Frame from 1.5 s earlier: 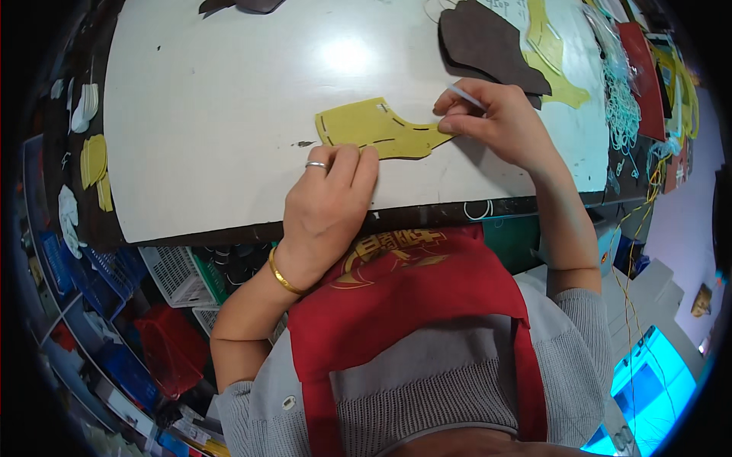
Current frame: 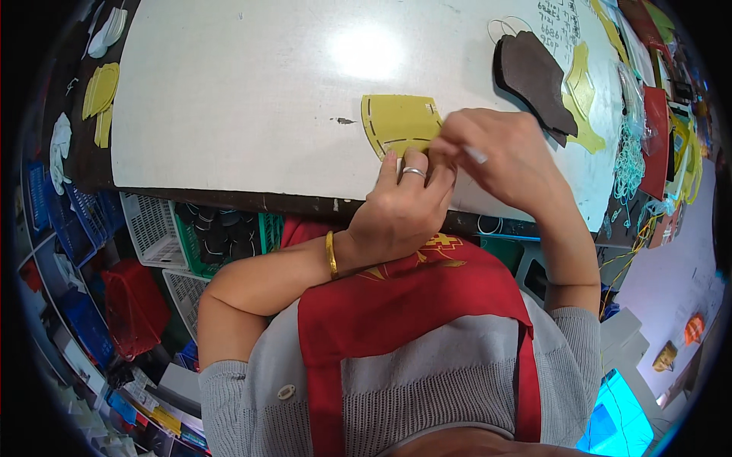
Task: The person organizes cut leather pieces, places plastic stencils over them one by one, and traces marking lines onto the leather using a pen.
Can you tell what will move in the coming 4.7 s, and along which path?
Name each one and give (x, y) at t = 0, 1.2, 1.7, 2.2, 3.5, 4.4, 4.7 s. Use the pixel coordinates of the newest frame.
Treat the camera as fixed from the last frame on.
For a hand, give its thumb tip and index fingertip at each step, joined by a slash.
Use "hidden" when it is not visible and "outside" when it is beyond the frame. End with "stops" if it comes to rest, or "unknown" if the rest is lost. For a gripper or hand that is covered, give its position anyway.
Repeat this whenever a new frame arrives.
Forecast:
yellow plastic stencil: (405, 126) (409, 123) (520, 77) (420, 115) (367, 111) (400, 122) (399, 121)
silver marking pen: (471, 152) (525, 122) (567, 104) (494, 124) (412, 112) (476, 100) (506, 143)
brown leather piece: hidden hidden (533, 117) (538, 76) stops
brown leather piece: hidden hidden outside (425, 149) hidden hidden hidden
left hand: (439, 194)/(435, 163) (430, 168)/(445, 147) (406, 18)/outside (381, 166)/(395, 148) (417, 194)/(422, 162) (428, 178)/(438, 153) (427, 172)/(439, 150)
right hand: (441, 141)/(447, 132) (494, 120)/(501, 123) (550, 109)/(548, 104) (470, 123)/(466, 116) (379, 127)/(394, 126) (434, 100)/(439, 101) (472, 134)/(484, 135)

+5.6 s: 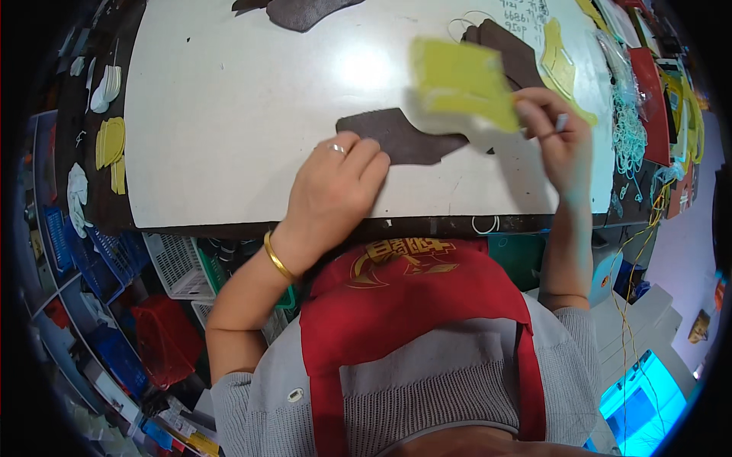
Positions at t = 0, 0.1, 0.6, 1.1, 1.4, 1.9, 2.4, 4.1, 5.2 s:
yellow plastic stencil: (463, 83) (412, 118) (387, 139) (390, 140) (379, 139) (355, 128) (380, 139) (446, 79) (375, 141)
silver marking pen: (557, 123) (504, 129) (460, 133) (478, 141) (442, 108) (382, 147) (438, 151) hidden (459, 140)
brown leather piece: (398, 137) (386, 153) (413, 167) hidden hidden hidden hidden (509, 58) (509, 58)
left hand: (372, 168)/(379, 154) (374, 179)/(381, 168) (374, 186)/(391, 162) (387, 189)/(419, 156) (414, 199)/(417, 160) (421, 207)/(431, 172) (426, 202)/(426, 168) (367, 172)/(377, 149) (367, 188)/(397, 159)
right hand: (523, 104)/(517, 100) (474, 120)/(469, 117) (445, 139)/(444, 131) (467, 139)/(470, 132) (397, 133)/(403, 128) (354, 162)/(365, 149) (406, 154)/(417, 145) (511, 96)/(506, 92) (450, 144)/(454, 129)

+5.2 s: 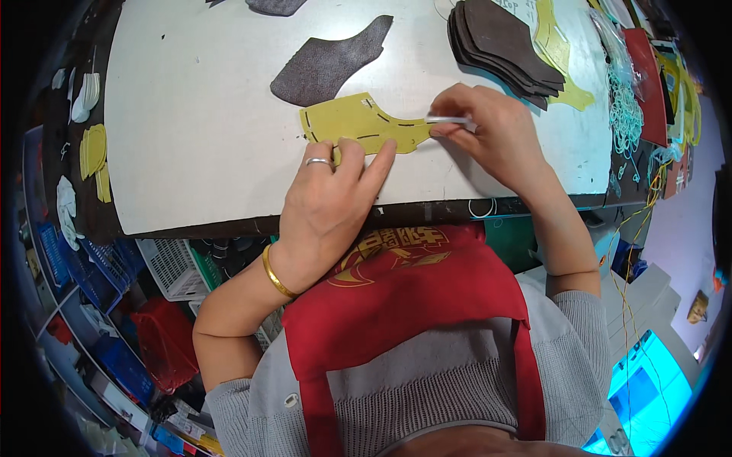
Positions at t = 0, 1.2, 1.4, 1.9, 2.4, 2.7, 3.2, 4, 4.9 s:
yellow plastic stencil: (358, 126) (357, 125) (355, 125) (353, 126) (491, 37) (406, 105) (377, 132) stops
silver marking pen: (448, 120) (443, 96) (420, 79) (481, 106) (554, 63) (501, 123) (447, 140) (450, 98) (470, 83)
brown leather piece: hidden hidden hidden hidden (496, 71) (509, 40) stops
brown leather piece: (326, 66) (326, 66) (326, 66) (326, 66) (333, 58) (391, 145) (406, 164) hidden hidden
left hand: (353, 176)/(382, 143) (397, 185)/(397, 153) (399, 174)/(403, 139) (387, 165)/(407, 136) (338, 115)/(339, 91) (366, 175)/(374, 159) (366, 184)/(378, 157) (409, 191)/(413, 158) (417, 179)/(428, 150)
right hand: (439, 124)/(443, 108) (387, 117)/(401, 113) (382, 87)/(392, 88) (446, 106)/(459, 107) (531, 63)/(527, 57) (479, 103)/(469, 93) (435, 135)/(430, 121) (402, 123)/(399, 121) (434, 88)/(424, 93)

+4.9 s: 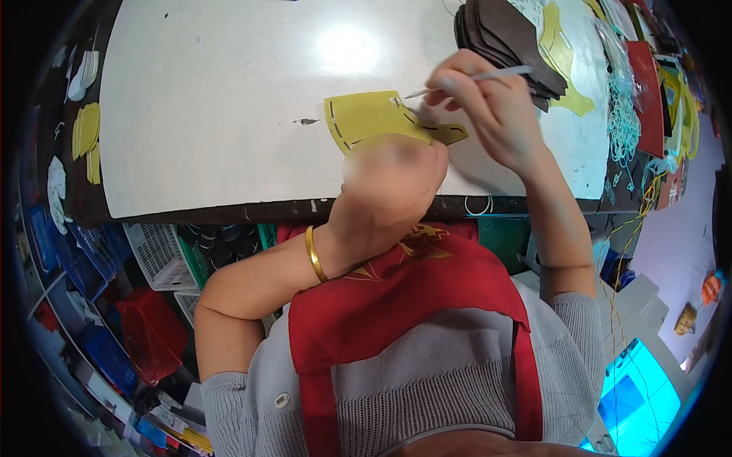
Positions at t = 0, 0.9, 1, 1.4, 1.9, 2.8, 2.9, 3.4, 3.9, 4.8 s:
yellow plastic stencil: (376, 120) (378, 122) (378, 123) (375, 124) (391, 102) (371, 109) (369, 107) (372, 109) (334, 101) (369, 106)
silver marking pen: (475, 79) (513, 117) (513, 115) (501, 136) (443, 114) (425, 117) (424, 114) (466, 114) (373, 98) (447, 77)
brown leather piece: outside outside outside outside outside (400, 134) (405, 135) hidden hidden hidden
left hand: (414, 172)/(427, 143) (405, 166)/(442, 140) (406, 165)/(446, 140) (403, 169)/(443, 141) (398, 136)/(416, 120) (358, 158)/(372, 136) (358, 159)/(378, 132) (365, 162)/(403, 129) (411, 183)/(411, 141) (414, 161)/(422, 134)
right hand: (438, 80)/(427, 86) (479, 116)/(471, 118) (489, 109)/(471, 115) (466, 129)/(472, 123) (447, 116)/(451, 105) (414, 115)/(419, 103) (417, 112)/(422, 99) (456, 108)/(466, 98) (343, 125)/(356, 118) (408, 84)/(411, 79)

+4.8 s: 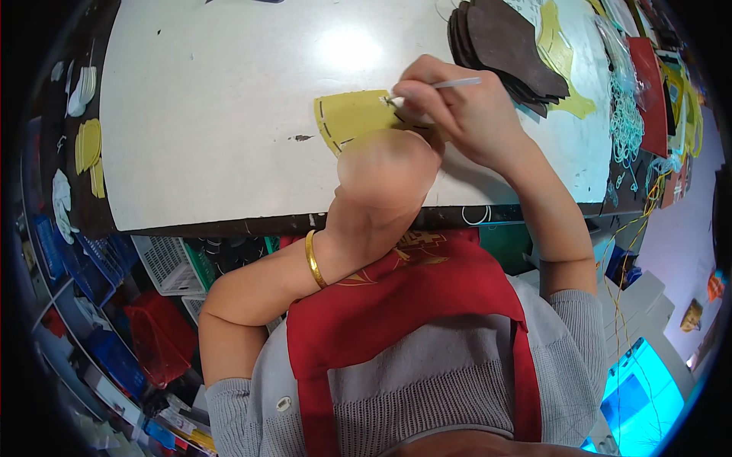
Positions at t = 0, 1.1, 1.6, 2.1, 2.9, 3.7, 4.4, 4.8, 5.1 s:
yellow plastic stencil: (364, 117) (515, 32) (367, 118) (367, 117) (339, 118) (360, 117) (362, 117) (360, 110) (493, 32)
silver marking pen: (441, 86) (578, 68) (442, 107) (453, 86) (389, 114) (423, 132) (471, 90) (530, 73) (558, 66)
brown leather piece: hidden outside (342, 41) (396, 140) hidden hidden hidden hidden (494, 69)
left hand: (410, 171)/(418, 144) (322, 21)/(316, 7) (351, 167)/(357, 153) (350, 170)/(374, 137) (408, 183)/(407, 145) (416, 180)/(409, 148) (401, 152)/(417, 126) (389, 146)/(403, 126) (351, 37)/(354, 16)
right hand: (400, 95)/(405, 89) (558, 66)/(553, 62) (420, 109)/(419, 103) (435, 100)/(436, 90) (355, 141)/(362, 129) (384, 134)/(399, 120) (438, 94)/(458, 89) (419, 85)/(426, 77) (533, 66)/(529, 63)

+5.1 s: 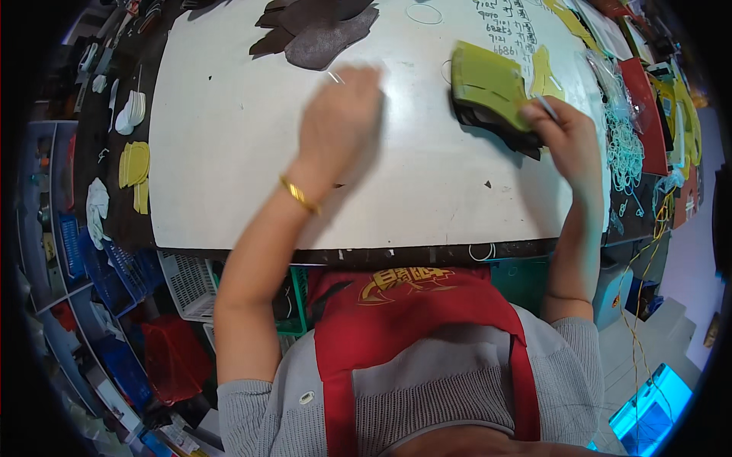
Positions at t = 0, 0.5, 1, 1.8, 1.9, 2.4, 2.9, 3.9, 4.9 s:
yellow plastic stencil: (489, 87) (423, 135) (386, 173) (387, 174) (377, 172) (374, 175) (388, 174) (386, 172) (439, 105)
silver marking pen: (547, 109) (504, 153) (445, 182) (483, 142) (430, 144) (413, 145) (455, 133) (522, 144) (509, 130)
brown leather piece: (492, 120) (493, 93) stops
brown leather piece: (327, 40) (389, 176) (406, 199) hidden hidden hidden hidden hidden (437, 136)
left hand: (375, 100)/(376, 82) (373, 214)/(383, 201) (376, 216)/(388, 196) (411, 220)/(411, 189) (418, 224)/(414, 194) (427, 228)/(419, 201) (420, 216)/(421, 187) (409, 206)/(435, 180) (395, 154)/(401, 142)
right hand: (524, 112)/(522, 110) (477, 148)/(472, 139) (436, 176)/(431, 165) (434, 148)/(434, 138) (394, 160)/(398, 158) (367, 166)/(375, 159) (416, 148)/(418, 146) (512, 153)/(529, 137) (480, 132)/(481, 126)

